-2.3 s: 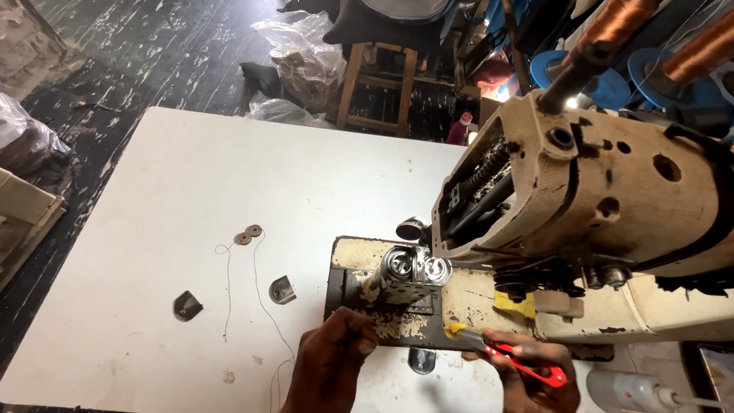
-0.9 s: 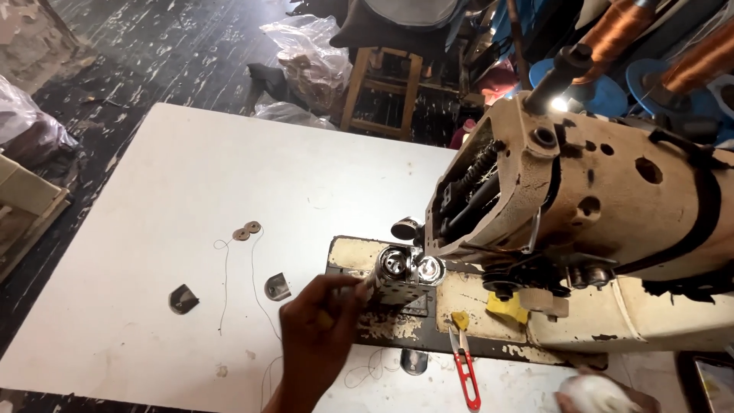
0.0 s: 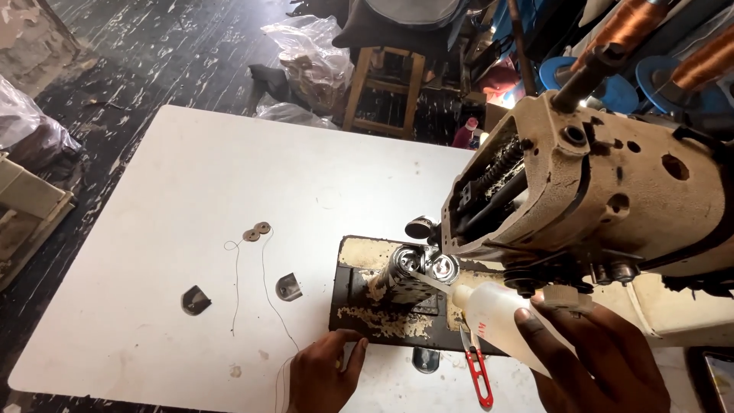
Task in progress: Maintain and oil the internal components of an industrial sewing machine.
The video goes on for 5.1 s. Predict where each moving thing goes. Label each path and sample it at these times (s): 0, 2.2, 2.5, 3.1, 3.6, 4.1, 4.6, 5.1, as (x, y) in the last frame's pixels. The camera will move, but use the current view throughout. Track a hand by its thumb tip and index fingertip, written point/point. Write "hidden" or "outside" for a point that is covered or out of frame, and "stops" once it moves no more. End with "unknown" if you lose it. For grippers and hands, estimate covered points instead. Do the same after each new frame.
red thread snips: (477, 367) (477, 367) (486, 365) (494, 280) (505, 281) (472, 265) (515, 297) (526, 303)
plastic oil bottle with long nozzle: (507, 322) (579, 367) stops
left hand: (361, 343)/(356, 336) (442, 258)/(430, 247) (402, 265)/(401, 265) (391, 304)/(390, 306) (379, 294)/(380, 297) (392, 296)/(391, 298) (399, 299)/(408, 290) (315, 368)/(312, 380)

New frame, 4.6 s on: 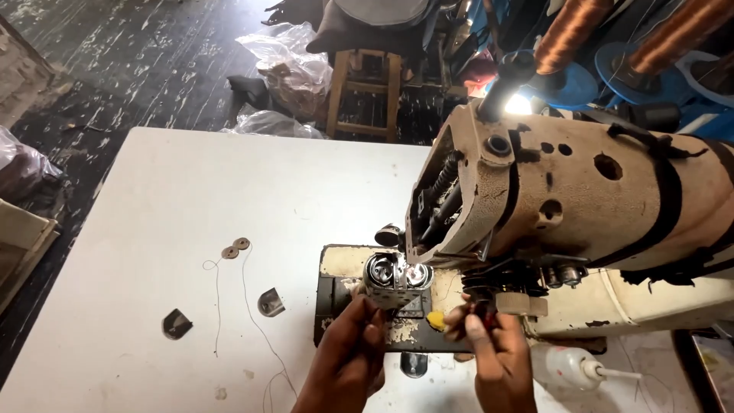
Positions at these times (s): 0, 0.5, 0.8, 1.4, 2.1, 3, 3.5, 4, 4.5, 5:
red thread snips: (479, 313) (485, 341) (493, 316) (498, 309) (486, 304) (479, 308) (488, 313) (487, 306) (482, 313) (487, 331)
left hand: (380, 314)/(388, 304) (303, 389)/(300, 402) (301, 347)/(300, 363) (279, 336)/(282, 349) (280, 335)/(285, 348) (288, 334)/(293, 348) (293, 339)/(299, 348) (290, 339)/(297, 349) (293, 336)/(300, 346) (309, 338)/(313, 345)
right hand: (480, 315)/(473, 313) (465, 327)/(458, 308) (445, 297)/(450, 300) (441, 310)/(434, 280) (448, 314)/(441, 283) (428, 314)/(429, 285) (441, 306)/(433, 286) (441, 305)/(432, 289) (428, 311)/(421, 296) (418, 308)/(411, 295)

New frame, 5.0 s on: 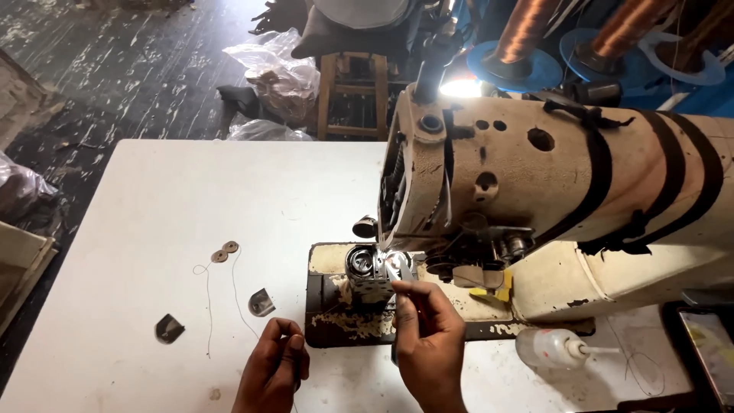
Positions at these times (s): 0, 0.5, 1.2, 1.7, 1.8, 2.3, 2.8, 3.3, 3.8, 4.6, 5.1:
red thread snips: (412, 294) (431, 310) (426, 285) (411, 292) (422, 285) (423, 283) (416, 296) (418, 299) (457, 300) (426, 281) (410, 288)
left hand: (297, 334)/(301, 341) (291, 323)/(299, 313) (340, 317)/(340, 310) (376, 291)/(360, 244) (375, 292)/(368, 247) (360, 292)/(355, 247) stops
right hand: (397, 298)/(391, 286) (416, 285)/(418, 278) (415, 293)/(414, 266) (395, 298)/(399, 276) (411, 296)/(410, 293) (420, 292)/(420, 270) (403, 302)/(407, 277) (410, 292)/(413, 268) (448, 288)/(456, 295) (420, 285)/(416, 284) (397, 283)/(406, 261)

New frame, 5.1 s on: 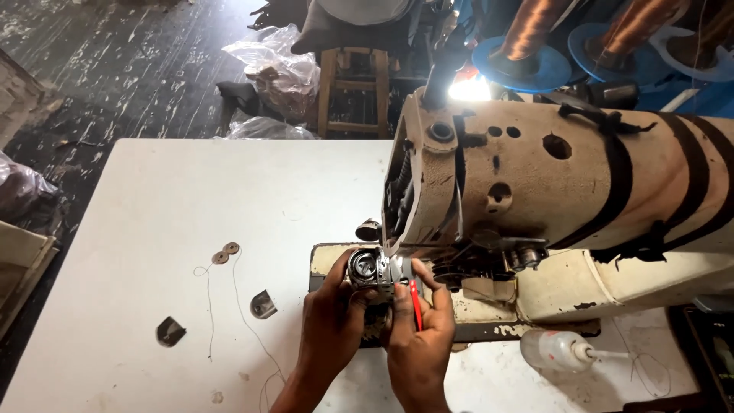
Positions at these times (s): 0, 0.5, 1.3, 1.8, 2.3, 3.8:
red thread snips: (414, 297) (530, 294) (443, 295) hidden hidden (480, 401)
left hand: (363, 294)/(353, 246) (359, 297)/(348, 246) (288, 355)/(297, 346) unknown
right hand: (399, 287)/(408, 263) (521, 282)/(527, 269) (440, 313)/(435, 290) (467, 324)/(453, 305) (494, 392)/(495, 371) (412, 374)/(409, 369)

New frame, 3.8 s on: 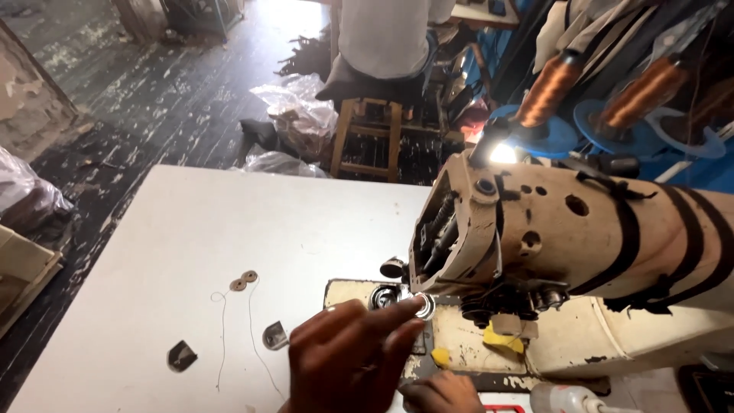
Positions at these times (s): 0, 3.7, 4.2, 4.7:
left hand: (410, 325)/(405, 304) (345, 345)/(357, 331) (364, 358)/(376, 342) (374, 403)/outside
right hand: (412, 407)/(409, 402) (506, 320)/(542, 317) unknown

